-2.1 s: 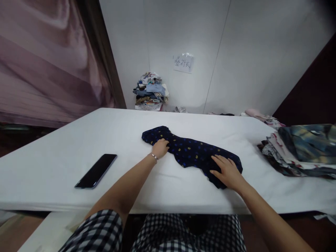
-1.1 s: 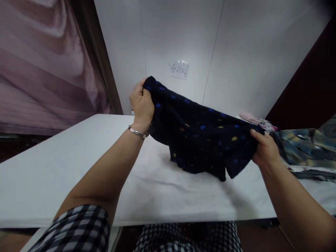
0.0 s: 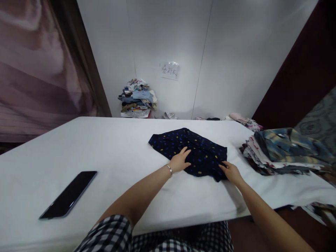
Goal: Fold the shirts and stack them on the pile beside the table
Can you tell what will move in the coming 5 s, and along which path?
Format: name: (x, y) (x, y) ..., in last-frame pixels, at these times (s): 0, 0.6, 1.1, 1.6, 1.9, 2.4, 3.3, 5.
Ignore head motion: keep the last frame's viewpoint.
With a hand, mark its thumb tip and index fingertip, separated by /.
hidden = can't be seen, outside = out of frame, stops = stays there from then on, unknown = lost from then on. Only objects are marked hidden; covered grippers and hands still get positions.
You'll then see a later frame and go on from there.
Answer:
navy polka-dot shirt: (194, 150) (189, 158) (194, 160) (192, 162) (191, 157) (188, 153) hidden (191, 142)
left hand: (189, 163)/(190, 152) (161, 157)/(164, 157) (184, 154)/(181, 153) (182, 134)/(181, 135) (143, 106)/(141, 107) (117, 90)/(112, 93) (218, 162)/(222, 159) (199, 110)/(202, 104)
right hand: (219, 165)/(219, 164) (238, 167)/(240, 170) (236, 156)/(234, 157) (240, 160)/(241, 164) (246, 164)/(248, 166) (256, 149)/(257, 151) unknown

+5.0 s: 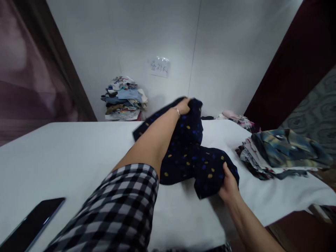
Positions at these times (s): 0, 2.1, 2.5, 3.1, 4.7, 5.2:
navy polka-dot shirt: (185, 150) (168, 169) (179, 166) (172, 166) (176, 174) (176, 163)
left hand: (192, 112)/(195, 105) (137, 159)/(131, 160) (136, 157)/(135, 159) (124, 154)/(121, 157) (103, 213)/(110, 203) (117, 173)/(121, 170)
right hand: (221, 163)/(213, 163) (180, 161)/(183, 157) (237, 150)/(235, 152) (238, 168)/(239, 159) unknown

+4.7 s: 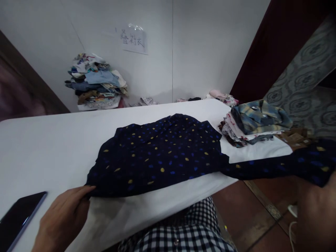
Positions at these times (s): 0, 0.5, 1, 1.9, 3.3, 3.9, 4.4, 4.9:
navy polka-dot shirt: (160, 154) (157, 143) (153, 144) (172, 150) (170, 147) (171, 146) (173, 148) (172, 150)
left hand: (85, 198)/(92, 189) (97, 162)/(102, 159) unknown

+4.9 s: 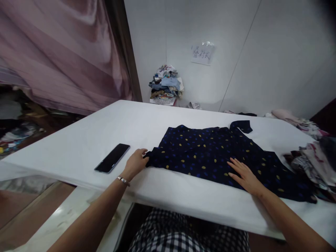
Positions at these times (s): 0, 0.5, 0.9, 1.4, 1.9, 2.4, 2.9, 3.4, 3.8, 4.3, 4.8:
navy polka-dot shirt: (218, 155) (213, 153) (210, 155) (209, 156) (206, 153) (205, 151) (209, 154) (210, 155) (213, 158) (209, 156) (209, 157)
left hand: (146, 157)/(148, 152) (176, 136)/(172, 134) (173, 129)/(172, 131) (175, 133)/(172, 134) (175, 133)/(174, 134) (175, 140)/(175, 142) (177, 140)/(177, 142) (199, 140)/(197, 139) (189, 123)/(189, 124) (190, 118)/(190, 117) (185, 127)/(181, 127)
right hand: (229, 174)/(226, 163) (213, 172)/(210, 160) (213, 172)/(210, 160) unknown

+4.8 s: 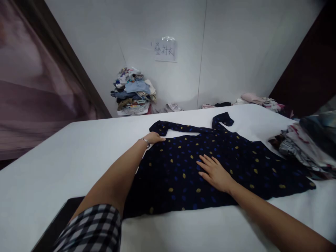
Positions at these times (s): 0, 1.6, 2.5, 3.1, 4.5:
left hand: (166, 139)/(162, 140) (149, 155)/(150, 159) unknown
right hand: (199, 173)/(196, 163) (200, 173)/(197, 163) (200, 172)/(197, 162) (202, 183)/(198, 168) (245, 185)/(238, 181)

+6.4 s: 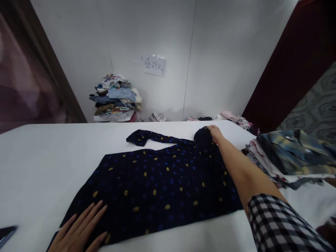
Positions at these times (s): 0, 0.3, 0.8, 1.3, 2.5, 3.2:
left hand: (101, 235)/(105, 208) (106, 232)/(109, 204) (128, 207)/(132, 187) (95, 192)/(106, 191) (95, 222)/(107, 210) (107, 211)/(111, 189)
right hand: (206, 126)/(205, 129) (174, 198)/(174, 200) (206, 220)/(196, 207) (227, 204)/(218, 196) (242, 202)/(234, 192) (205, 193)/(201, 177)

